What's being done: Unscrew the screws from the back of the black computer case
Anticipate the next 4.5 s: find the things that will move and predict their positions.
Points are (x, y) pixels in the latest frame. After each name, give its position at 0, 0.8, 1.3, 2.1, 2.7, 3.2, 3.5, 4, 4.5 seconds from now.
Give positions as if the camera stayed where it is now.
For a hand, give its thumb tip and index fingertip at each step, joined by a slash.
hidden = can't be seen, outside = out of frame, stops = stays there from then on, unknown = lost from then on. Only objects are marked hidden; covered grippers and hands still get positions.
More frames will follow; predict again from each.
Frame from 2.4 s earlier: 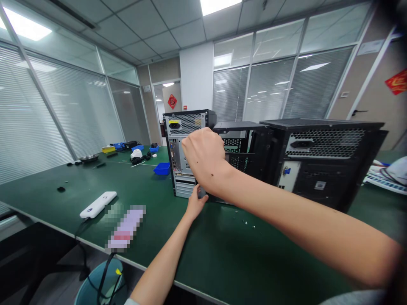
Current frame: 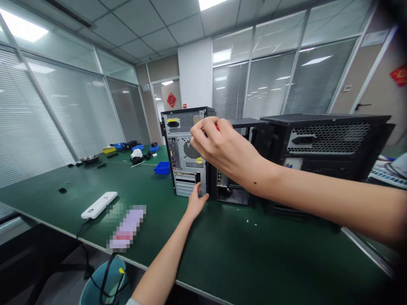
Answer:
red and black screwdriver: (216, 126) (211, 128) (214, 136) (204, 136) (209, 133) (208, 133) hidden hidden hidden
right hand: (210, 138)/(201, 135) (213, 137)/(213, 139) (215, 147)/(214, 141) (202, 147)/(198, 142) (202, 140)/(200, 138) (201, 140)/(200, 137) (200, 140)/(203, 136) stops

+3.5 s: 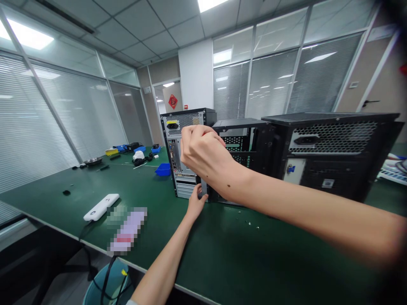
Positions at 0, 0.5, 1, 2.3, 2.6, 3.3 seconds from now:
red and black screwdriver: hidden hidden hidden (196, 138) (197, 141) (218, 132)
right hand: (196, 143)/(200, 139) (196, 145)/(201, 141) (197, 143)/(201, 141) (188, 150)/(191, 143) (197, 147)/(197, 142) (224, 141)/(216, 139)

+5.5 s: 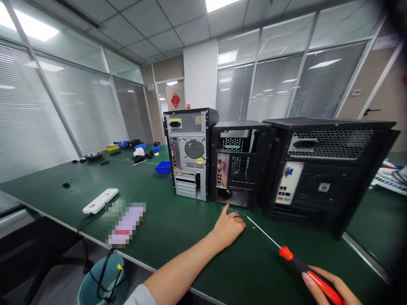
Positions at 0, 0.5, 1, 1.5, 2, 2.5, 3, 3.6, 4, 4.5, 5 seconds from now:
red and black screwdriver: hidden hidden hidden (252, 193) (250, 207) (247, 206) (247, 207) (246, 204) (242, 211) (224, 219) (208, 230)
small silver screw: hidden hidden hidden (208, 173) (207, 187) (207, 187) (207, 187) (208, 187) (211, 189) (210, 177) (207, 196)
left hand: (241, 226)/(242, 230) (242, 224)/(240, 225) (238, 222)/(236, 223) (218, 193)/(217, 194) (206, 186)/(206, 187) (204, 185)/(203, 187) (205, 185)/(205, 187) (207, 185)/(206, 188) (206, 184)/(206, 185) (202, 187)/(201, 188) (200, 195)/(201, 191)

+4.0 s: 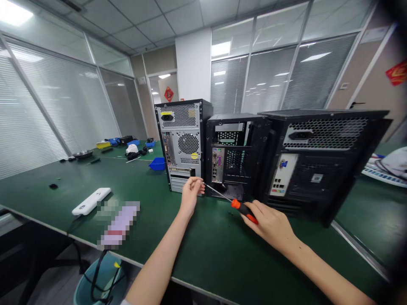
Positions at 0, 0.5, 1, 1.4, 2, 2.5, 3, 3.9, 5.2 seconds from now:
red and black screwdriver: (238, 206) (221, 215) (204, 227) (203, 221) (203, 220) (204, 219) (203, 216) stops
small silver screw: (207, 185) (205, 173) (202, 192) stops
left hand: (201, 180)/(202, 181) (197, 183)/(197, 184) (195, 191)/(197, 187) (198, 195)/(199, 187) (196, 194)/(197, 185) (197, 193)/(197, 185) (198, 192)/(199, 196) (206, 206)/(205, 215) (202, 205)/(204, 213)
right hand: (245, 213)/(247, 207) (218, 221)/(222, 226) (199, 227)/(204, 234) (198, 222)/(203, 229) (199, 221)/(203, 228) (200, 221)/(203, 228) (200, 218)/(201, 222) (200, 218)/(201, 223) (204, 225)/(205, 221)

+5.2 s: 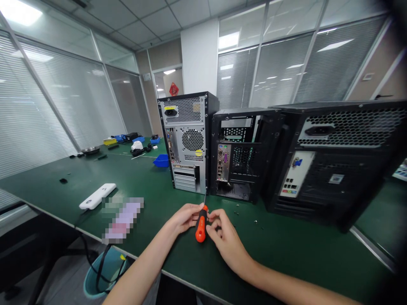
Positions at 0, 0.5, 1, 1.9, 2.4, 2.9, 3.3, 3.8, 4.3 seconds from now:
left hand: (206, 203)/(208, 212) (207, 204)/(208, 212) (208, 205)/(207, 212) (208, 206)/(209, 213) (207, 205)/(208, 213) (205, 203)/(208, 211) (204, 203)/(210, 212) (205, 210)/(210, 213) (205, 212)/(211, 215)
right hand: (207, 225)/(209, 221) (200, 248)/(184, 235) (197, 252)/(187, 239) (200, 247)/(191, 238) (201, 245)/(194, 237) (201, 244)/(195, 237) (202, 241)/(198, 239) (203, 240)/(202, 241) (205, 237)/(204, 241)

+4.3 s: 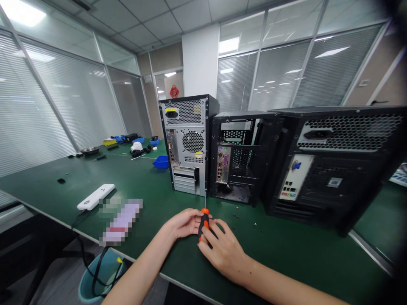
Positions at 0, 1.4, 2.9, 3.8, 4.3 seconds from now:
left hand: (204, 214)/(211, 217) (207, 211)/(209, 214) (211, 214)/(205, 217) (205, 205)/(208, 215) (204, 208)/(209, 215)
right hand: (204, 240)/(204, 243) (202, 250)/(193, 238) (198, 252)/(189, 242) (201, 249)/(193, 241) (202, 246)/(198, 240)

